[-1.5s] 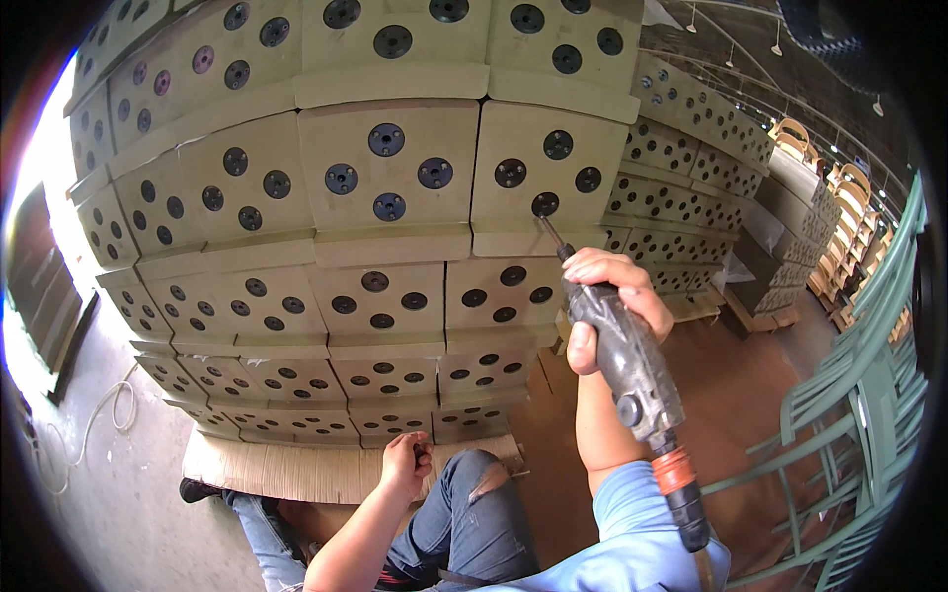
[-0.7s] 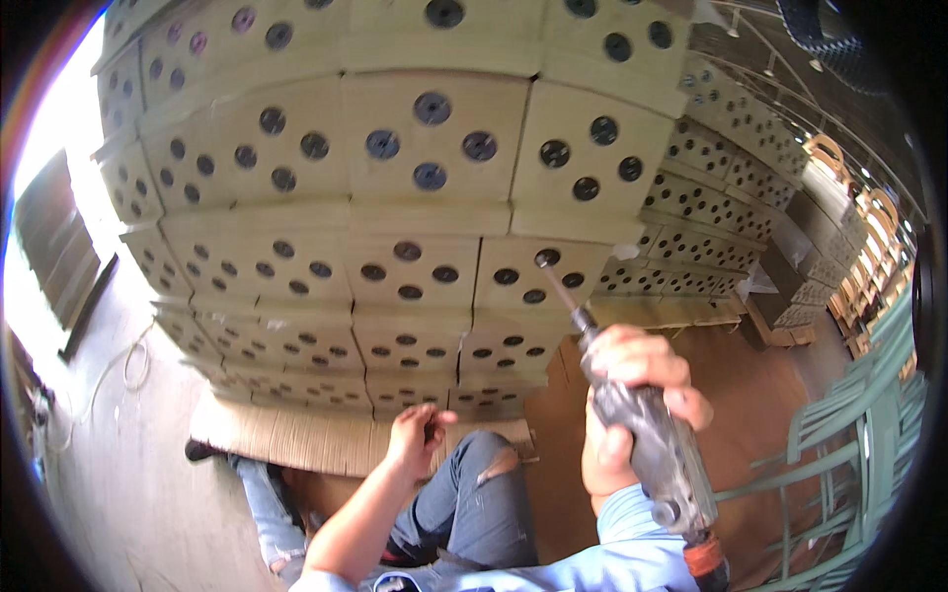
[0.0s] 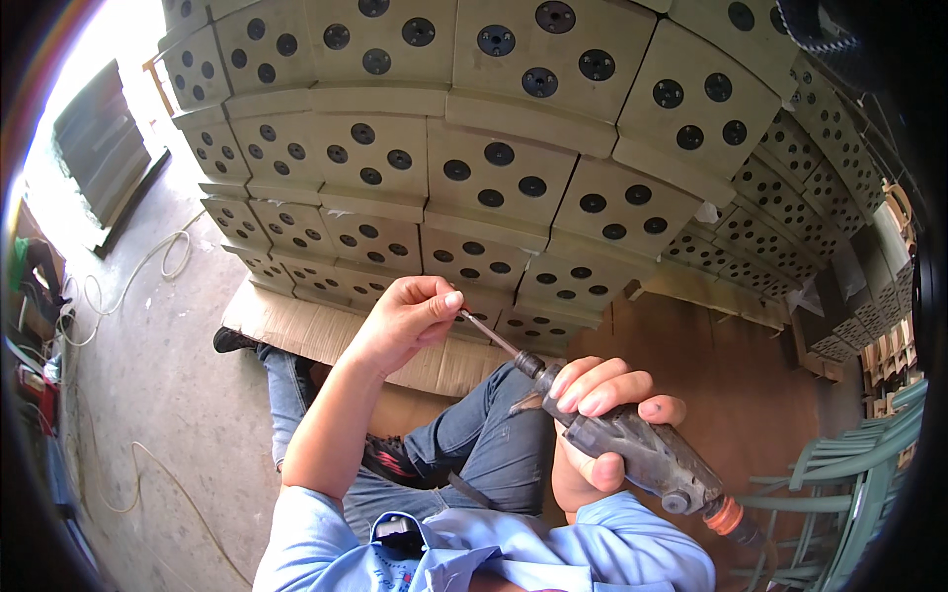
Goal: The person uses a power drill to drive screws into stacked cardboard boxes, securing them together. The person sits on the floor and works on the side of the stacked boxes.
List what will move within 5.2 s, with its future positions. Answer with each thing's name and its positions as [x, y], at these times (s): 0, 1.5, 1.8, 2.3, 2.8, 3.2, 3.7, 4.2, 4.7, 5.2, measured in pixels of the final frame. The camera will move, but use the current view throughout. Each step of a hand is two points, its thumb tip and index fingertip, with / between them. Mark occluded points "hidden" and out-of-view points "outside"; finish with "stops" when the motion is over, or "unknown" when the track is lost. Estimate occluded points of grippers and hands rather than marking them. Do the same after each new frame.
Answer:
gray pneumatic drill with orange collar: [640, 451] [832, 335] [841, 306] [838, 303] [838, 285] [839, 253] [817, 229] [779, 451] [665, 482] [693, 475]
handful of small dark screws: [458, 308] hidden hidden hidden hidden hidden hidden hidden [477, 277] [563, 229]
left hand: [455, 293]/[456, 311] [446, 332]/[453, 342] [446, 335]/[453, 344] [442, 339]/[448, 349] [438, 352]/[440, 354] [428, 360]/[429, 360] [426, 364]/[432, 362] [448, 328]/[452, 332] [460, 266]/[483, 271] [562, 212]/[585, 225]
right hand: [605, 477]/[654, 409] [807, 249]/[874, 255] [808, 219]/[873, 226] [809, 209]/[871, 213] [804, 178]/[858, 183] [798, 153]/[846, 167] [773, 140]/[823, 149] [761, 445]/[836, 364] [621, 503]/[683, 429] [631, 458]/[715, 415]

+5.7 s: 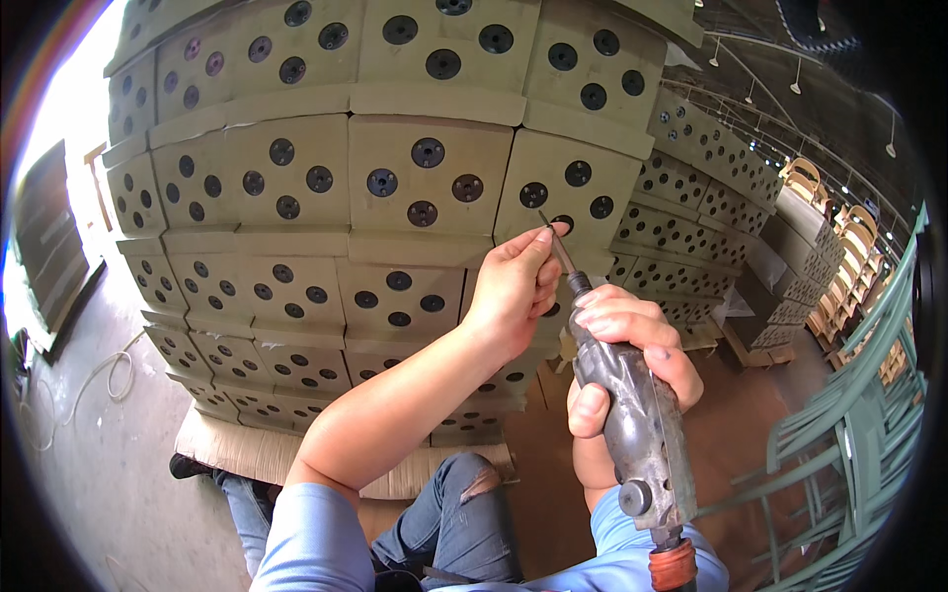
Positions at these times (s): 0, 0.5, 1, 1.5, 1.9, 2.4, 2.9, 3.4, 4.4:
gray pneumatic drill with orange collar: [634, 422] [623, 395] [623, 371] [612, 351] [604, 329] [546, 493] [517, 524] [497, 526] [460, 415]
handful of small dark screws: [544, 218] [541, 216] [478, 325] [435, 395] [414, 430] [389, 431] [351, 432] [372, 409] hidden
left hand: [547, 237]/[566, 234] [540, 229]/[559, 230] [533, 252]/[550, 249] [465, 341]/[476, 339] [409, 417]/[413, 411] [393, 442]/[399, 441] [374, 422]/[372, 417] [365, 409]/[375, 399] [412, 270]/[409, 252]
right hand: [572, 382]/[662, 351] [555, 353]/[632, 320] [562, 331]/[633, 286] [549, 296]/[603, 276] [549, 284]/[597, 249] [498, 501]/[555, 445] [476, 537]/[510, 480] [444, 533]/[467, 492] [404, 369]/[431, 339]

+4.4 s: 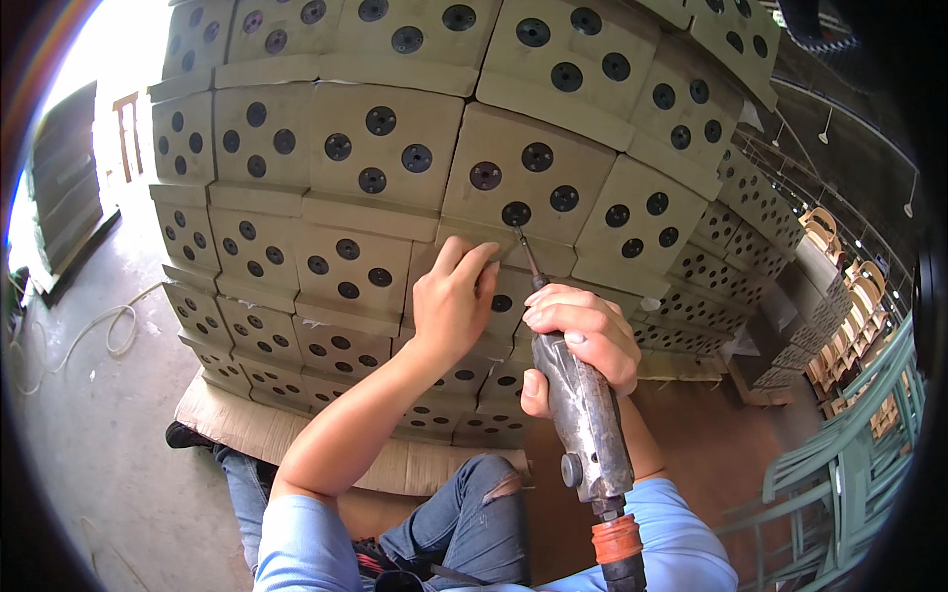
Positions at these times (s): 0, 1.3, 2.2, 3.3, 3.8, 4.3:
gray pneumatic drill with orange collar: [582, 413] [555, 406] [559, 374] [539, 552] [562, 546] [567, 418]
handful of small dark screws: hidden hidden hidden [395, 406] [412, 346] [501, 198]
left hand: [494, 267]/[495, 250] [440, 378]/[443, 374] [432, 443]/[433, 442] [386, 399]/[399, 407] [433, 323]/[437, 338] [496, 209]/[522, 206]
right hand: [517, 366]/[571, 338] [495, 353]/[542, 328] [500, 323]/[545, 293] [482, 553]/[527, 511] [507, 534]/[567, 496] [493, 353]/[562, 322]

